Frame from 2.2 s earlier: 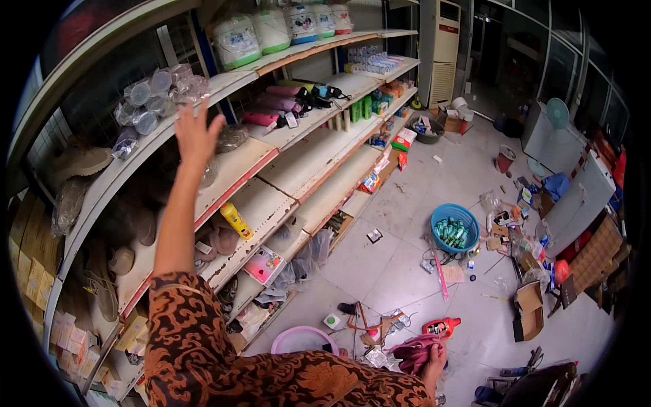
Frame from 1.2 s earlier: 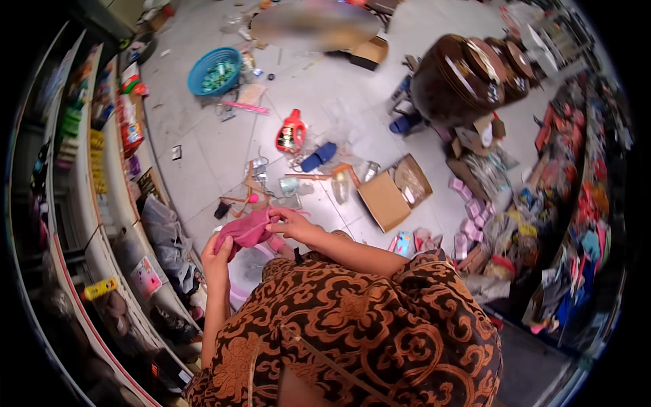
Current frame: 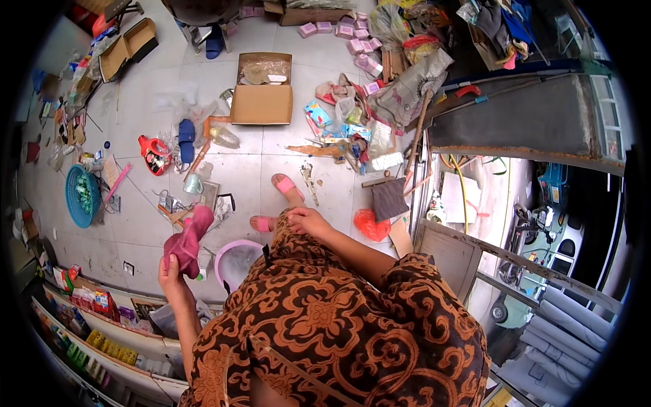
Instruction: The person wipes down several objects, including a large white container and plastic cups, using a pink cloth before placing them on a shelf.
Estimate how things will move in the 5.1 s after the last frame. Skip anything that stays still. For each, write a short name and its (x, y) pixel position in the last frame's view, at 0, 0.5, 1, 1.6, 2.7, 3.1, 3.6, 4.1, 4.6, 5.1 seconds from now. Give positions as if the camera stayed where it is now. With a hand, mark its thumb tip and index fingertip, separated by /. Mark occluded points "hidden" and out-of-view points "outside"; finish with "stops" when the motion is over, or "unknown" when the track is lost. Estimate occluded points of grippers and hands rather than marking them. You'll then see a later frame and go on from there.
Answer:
pink cloth: (187, 243) (211, 223) (235, 203) (237, 229) (248, 275) (251, 295) (229, 316) (231, 300) (273, 195) (325, 193)
left hand: (172, 256)/(178, 251) (185, 230)/(193, 225) (204, 202)/(215, 201) (213, 230)/(223, 228) (225, 292)/(232, 282) (244, 319)/(236, 311) (264, 388)/(256, 381) (250, 358)/(243, 346) (232, 296)/(230, 284) (227, 236)/(234, 233)
right hand: (288, 217)/(286, 217) (321, 206)/(321, 205) (331, 211)/(334, 209) (329, 232)/(329, 233) (251, 273)/(222, 272) (233, 289)/(225, 291) (204, 306)/(205, 316) (214, 278)/(210, 293) (273, 192)/(252, 187) (329, 167)/(320, 173)

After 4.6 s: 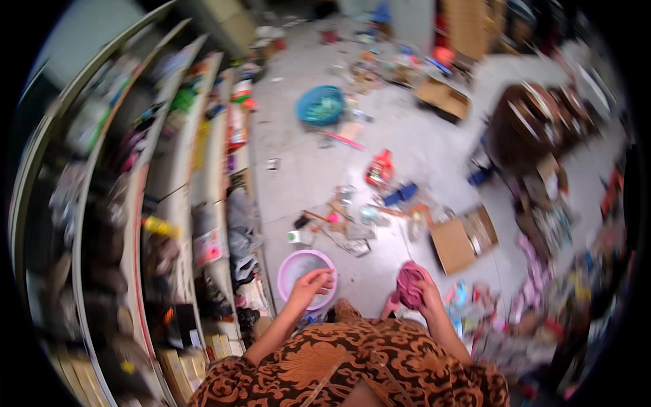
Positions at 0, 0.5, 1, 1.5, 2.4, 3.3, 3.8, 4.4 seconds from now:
pink cloth: (410, 285) (415, 325) (413, 365) (413, 374) (418, 364) (412, 405) (466, 383) (450, 254)
full white plastic-wrapped pack with handwriting: (443, 370) (443, 370) (443, 370) (443, 370) (439, 371) (440, 382) (469, 352) (427, 210)
half-full clear plastic bag of white items: (460, 355) (460, 355) (460, 355) (460, 355) (460, 353) (429, 300) (340, 298) (317, 233)
left hand: (324, 275)/(330, 272) (366, 261)/(366, 266) (405, 289)/(399, 293) (428, 334)/(424, 335) (443, 353)/(446, 352) (414, 297)/(411, 299) (318, 268)/(325, 273) (288, 211)/(290, 219)
right hand: (412, 284)/(410, 267) (437, 318)/(428, 315) (423, 360)/(424, 355) (424, 370)/(415, 375) (428, 366)/(423, 371) (429, 397)/(422, 394) (469, 370)/(461, 369) (442, 233)/(440, 231)

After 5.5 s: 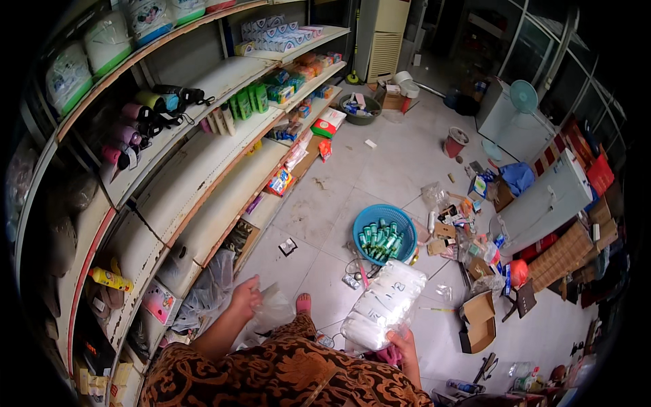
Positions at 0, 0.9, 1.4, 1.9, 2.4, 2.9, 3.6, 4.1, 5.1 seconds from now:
pink cloth: (388, 355) (348, 156) (272, 91) (258, 86) (319, 155) (332, 118) (349, 119) (323, 90) (319, 95)
full white plastic-wrapped pack with handwriting: (384, 304) (312, 122) (236, 76) stops
half-full clear plastic bag of white items: (271, 309) (308, 171) (258, 118) (256, 96) (291, 97) (308, 102) (306, 111) (290, 122) (311, 96)
left hand: (254, 275)/(255, 284) (296, 152)/(294, 153) (232, 104)/(236, 108) (227, 88)/(230, 92) (253, 90)/(269, 95) (288, 69)/(280, 81) (304, 111)/(303, 120) (307, 122)/(301, 124) (296, 90)/(293, 95)
right hand: (389, 335)/(390, 324) (333, 142)/(323, 139) (254, 82)/(245, 87) (246, 72)/(245, 77) (312, 134)/(306, 154) (325, 104)/(316, 105) (358, 104)/(342, 111) (329, 100)/(321, 91) (327, 95)/(313, 103)

